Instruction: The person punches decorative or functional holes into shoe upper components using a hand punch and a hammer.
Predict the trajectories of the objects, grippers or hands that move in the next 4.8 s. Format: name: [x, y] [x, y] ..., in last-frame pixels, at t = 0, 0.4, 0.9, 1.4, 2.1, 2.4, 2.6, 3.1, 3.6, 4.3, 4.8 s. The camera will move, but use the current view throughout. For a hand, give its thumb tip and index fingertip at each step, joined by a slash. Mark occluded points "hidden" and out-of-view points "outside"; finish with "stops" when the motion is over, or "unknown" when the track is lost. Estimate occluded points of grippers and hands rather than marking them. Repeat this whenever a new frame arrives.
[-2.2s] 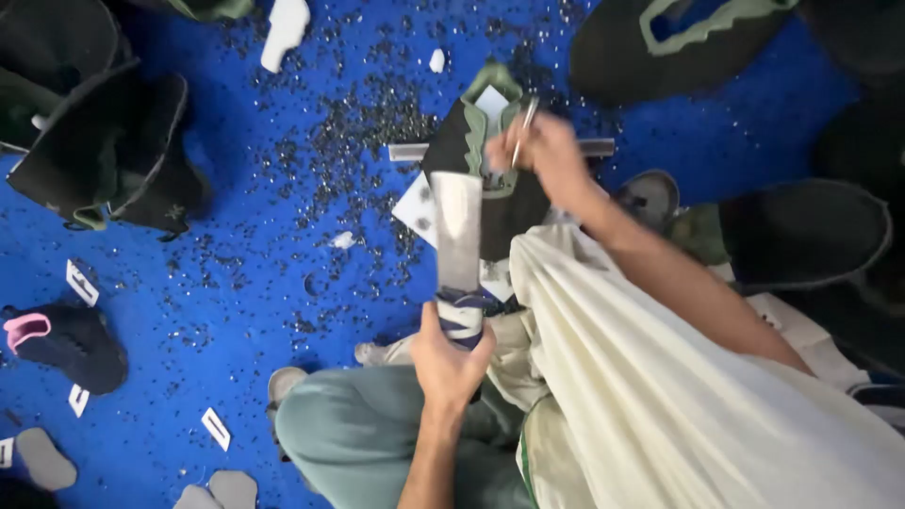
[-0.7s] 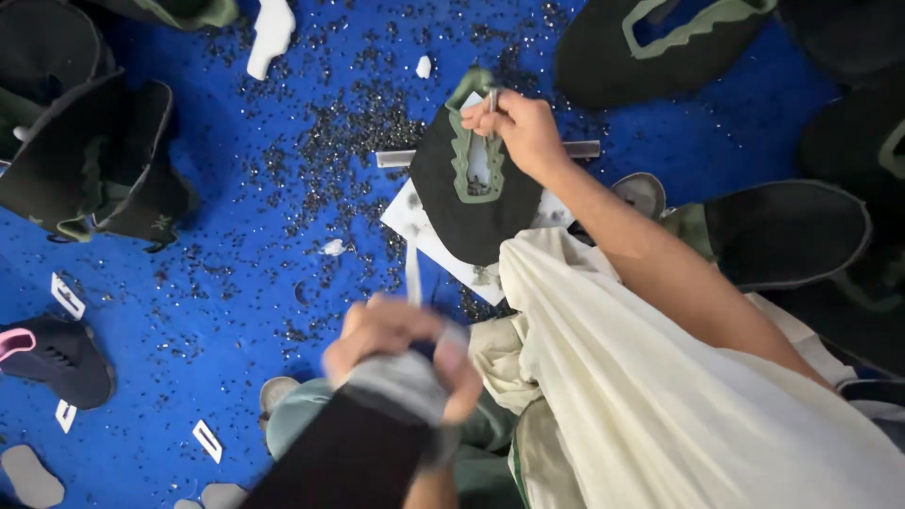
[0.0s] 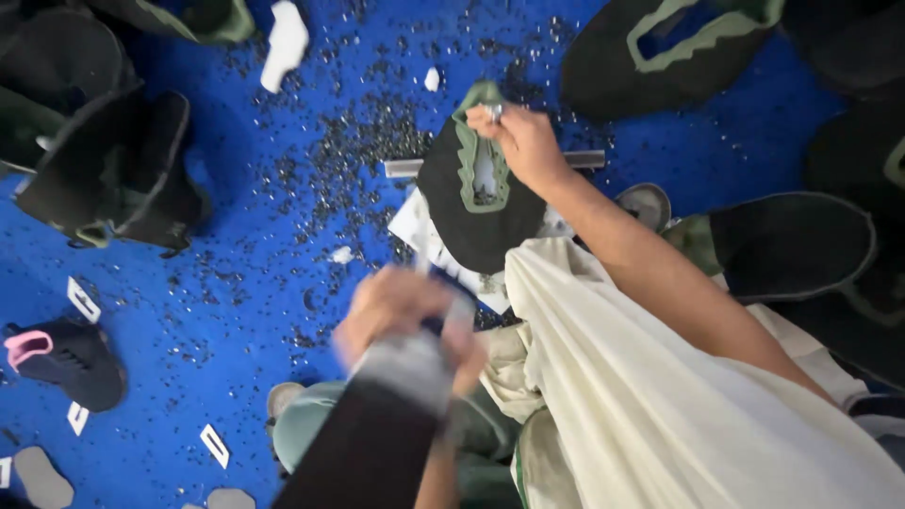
flat metal striking bar with wrapped handle: [371, 431] [391, 264] [387, 433] [384, 431] [438, 234] [368, 435] [442, 214] [439, 209] [413, 302] [415, 312] [415, 312]
small metal hole punch: [495, 115] [526, 88] [462, 168] [466, 144] [474, 128] [474, 101] [471, 112] [464, 117] [600, 112] [664, 32] [539, 205]
black shoe upper with green trim: [481, 191] [481, 191] [481, 191] [481, 191] [481, 191] [481, 191] [481, 191] [481, 191] [481, 191] outside hidden
black shoe upper with green trim: [665, 54] [665, 54] [665, 54] [665, 54] [665, 54] [665, 54] [665, 54] [665, 54] [665, 54] outside [507, 227]
left hand: [472, 326]/[422, 320] [451, 308]/[419, 300] [459, 346]/[432, 332] [455, 344]/[412, 329] [470, 285]/[443, 276] [451, 327]/[408, 321] [470, 269]/[443, 262] [478, 254]/[438, 240] [418, 325]/[375, 306] [188, 74]/[101, 37] [469, 227]/[412, 178]
right hand: [488, 119]/[479, 112] [531, 71]/[514, 82] [462, 178]/[450, 173] [463, 154]/[467, 164] [460, 146]/[451, 139] [464, 111]/[459, 114] [472, 131]/[453, 113] [460, 118]/[454, 110] [582, 119]/[569, 107] [663, 35]/[672, 7] [541, 220]/[522, 198]

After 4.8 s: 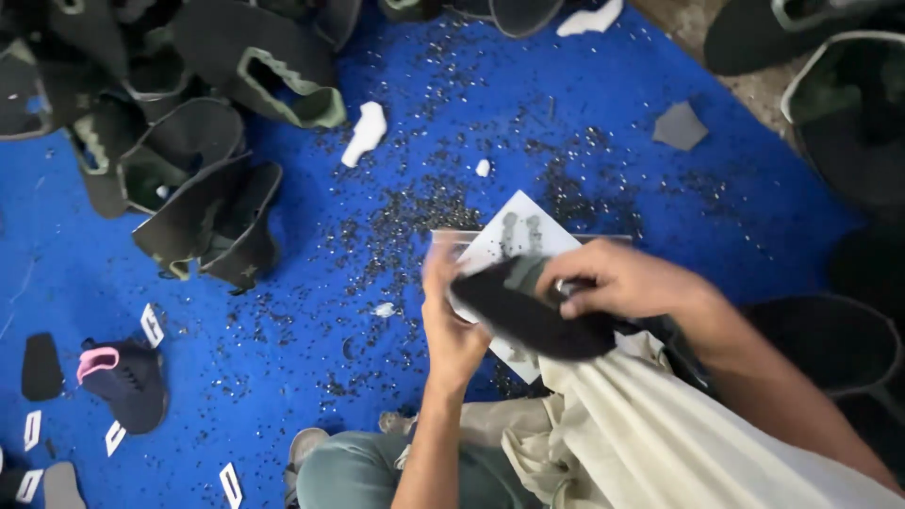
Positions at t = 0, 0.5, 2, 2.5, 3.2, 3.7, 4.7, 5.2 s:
flat metal striking bar with wrapped handle: [441, 381] [441, 381] [462, 387] [404, 490] [417, 483] [358, 436] [472, 295] [503, 285]
small metal hole punch: [564, 288] hidden [547, 226] [537, 244] [540, 225] [543, 201] [557, 174] [552, 185]
black shoe upper with green trim: [534, 304] [504, 223] [527, 243] stops
left hand: [501, 302]/[456, 256] [461, 228]/[456, 210] [474, 439]/[441, 390] [488, 459]/[429, 405] [496, 422]/[443, 417] [505, 368]/[463, 358] [512, 349]/[483, 343] [526, 336]/[500, 322]
right hand: [566, 301]/[550, 281] [542, 222]/[535, 194] [539, 234]/[536, 235] [528, 253]/[520, 242] [535, 230]/[528, 232] [536, 199]/[531, 204] [554, 163]/[541, 173] [543, 201]/[530, 187]

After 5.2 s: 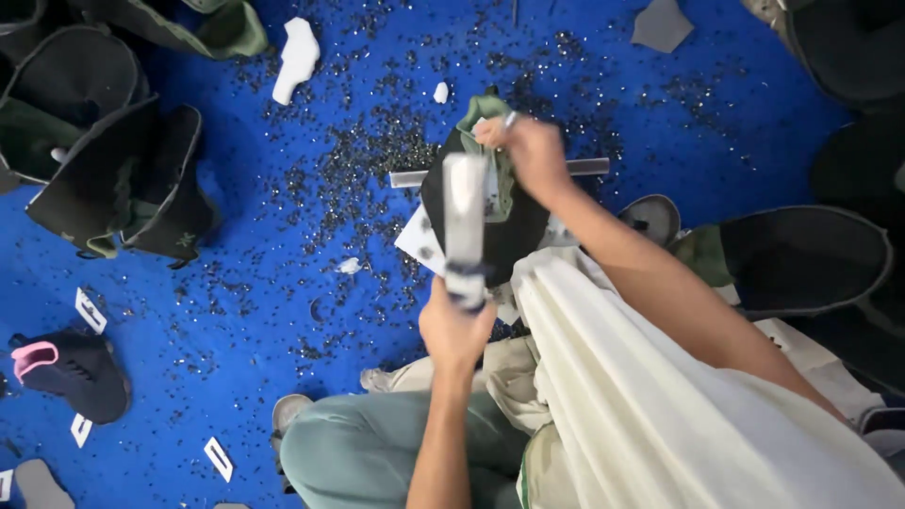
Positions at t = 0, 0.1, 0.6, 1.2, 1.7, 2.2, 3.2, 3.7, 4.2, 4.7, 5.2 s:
flat metal striking bar with wrapped handle: [464, 238] [438, 258] [343, 485] [352, 452] [349, 456] [329, 461] [403, 304] [419, 389] stops
small metal hole punch: [509, 122] [541, 98] [456, 174] [464, 167] [466, 145] [469, 127] [532, 84] [535, 108] [625, 197] [726, 296] [769, 166]
black shoe upper with green trim: [492, 195] [492, 195] [492, 195] [492, 195] [492, 195] [492, 195] [492, 195] [464, 162] outside hidden hidden
black shoe upper with green trim: [792, 262] [792, 262] [792, 262] [792, 262] [792, 262] [792, 262] [792, 262] [792, 262] [792, 262] [765, 295] [829, 174]
left hand: [491, 292]/[462, 279] [475, 316]/[444, 308] [436, 428]/[376, 424] [433, 366]/[394, 367] [444, 343]/[391, 343] [436, 333]/[384, 336] [444, 355]/[404, 336] [434, 161]/[396, 165] [1, 169]/outside [406, 296]/[403, 273] [410, 294]/[407, 284]
right hand: [500, 141]/[484, 126] [529, 96]/[517, 109] [456, 189]/[453, 193] [463, 176]/[452, 177] [459, 150]/[449, 152] [461, 129]/[453, 134] [519, 95]/[505, 95] [519, 110]/[516, 112] [666, 217]/[684, 172] [709, 311]/[723, 285] [757, 168]/[775, 162]

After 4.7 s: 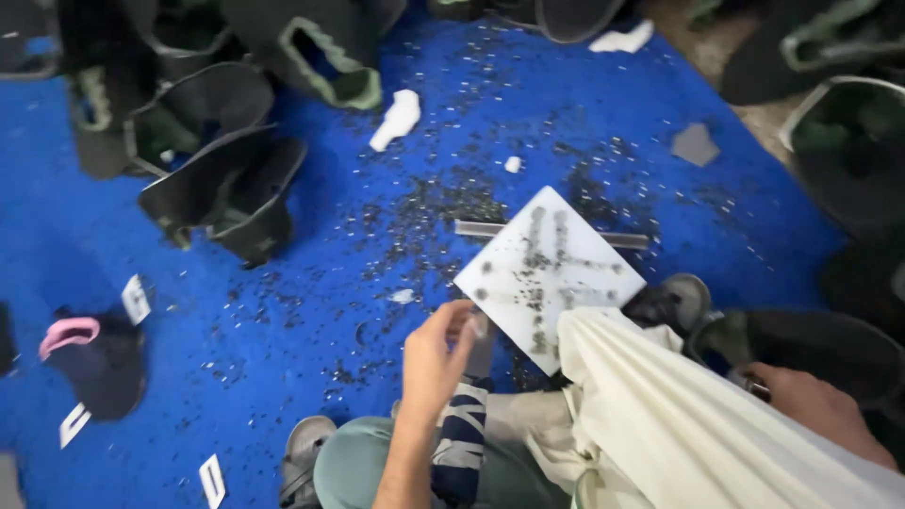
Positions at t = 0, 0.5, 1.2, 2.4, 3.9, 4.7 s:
flat metal striking bar with wrapped handle: [468, 396] [468, 396] [468, 396] [468, 396] [516, 330] [518, 321]
small metal hole punch: [754, 386] [793, 263] hidden hidden [652, 241] [589, 251]
black shoe upper with green trim: [799, 361] [849, 241] [576, 234] [555, 232] [591, 234] [591, 234]
left hand: [475, 326]/[474, 307] [469, 332]/[464, 324] [504, 309]/[499, 277] [519, 304]/[540, 275] [530, 379]/[506, 330] [524, 415]/[493, 340]
right hand: [739, 398]/[749, 376] [782, 263]/[797, 260] [595, 264]/[609, 241] [586, 287]/[567, 270] [643, 250]/[633, 242] [589, 257]/[580, 251]

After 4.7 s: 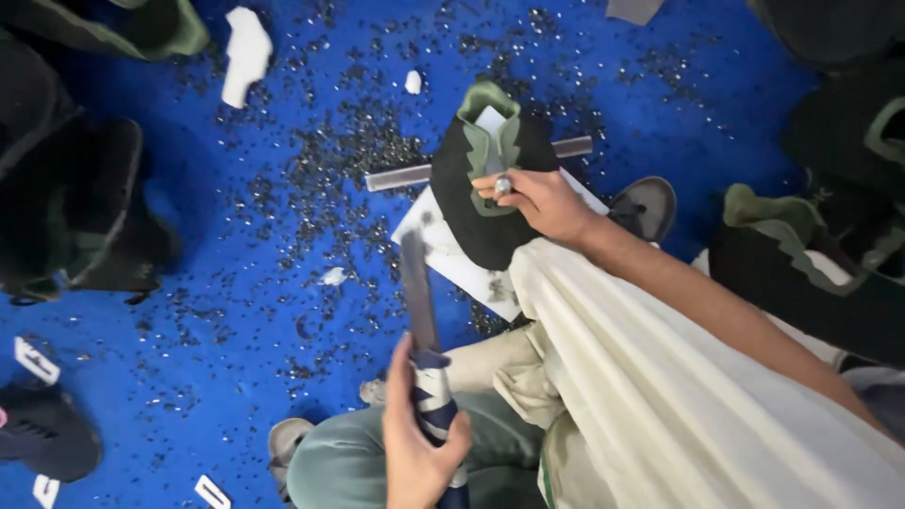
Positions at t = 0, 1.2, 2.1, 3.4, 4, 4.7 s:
flat metal striking bar with wrapped handle: [423, 332] [390, 475] [314, 392] [386, 294] [452, 253] outside
small metal hole punch: [502, 185] [500, 186] [494, 160] [500, 109] [510, 120] [440, 169]
left hand: [460, 416]/[407, 338] [469, 399]/[415, 404] [471, 367]/[409, 359] [452, 342]/[421, 331] [485, 311]/[453, 286] [448, 469]/[394, 475]
right hand: [503, 193]/[492, 187] [499, 188]/[483, 180] [489, 168]/[476, 152] [499, 94]/[490, 106] [499, 126]/[483, 119] [440, 181]/[433, 183]

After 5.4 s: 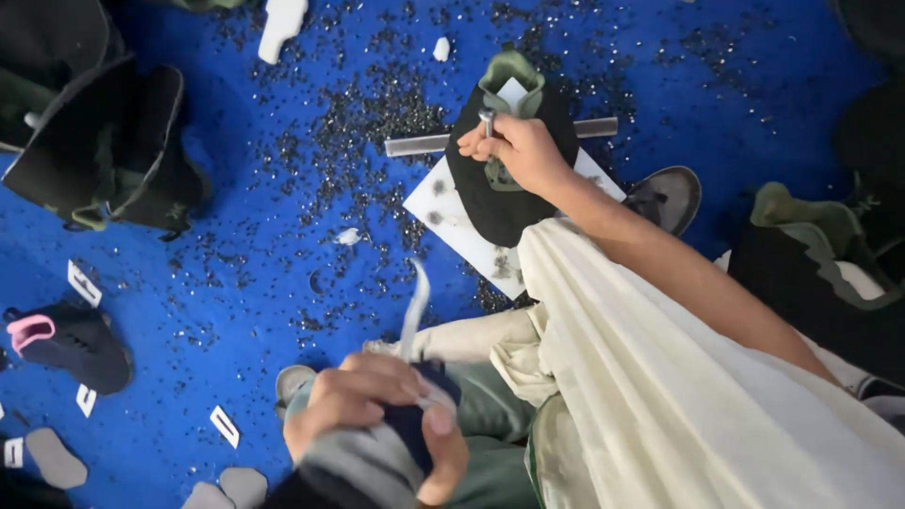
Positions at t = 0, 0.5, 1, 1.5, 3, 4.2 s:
flat metal striking bar with wrapped handle: [346, 474] [344, 356] [418, 254] [446, 234] [441, 307] hidden
small metal hole punch: [488, 123] [490, 112] [488, 88] [505, 70] [541, 166] [528, 257]
left hand: [453, 384]/[395, 372] [465, 351]/[417, 340] [474, 309]/[431, 297] [484, 293]/[453, 278] outside [744, 30]/outside
right hand: [480, 144]/[474, 147] [481, 108]/[477, 118] [484, 72]/[473, 84] [500, 75]/[490, 87] [530, 172]/[514, 189] [529, 272]/[520, 279]

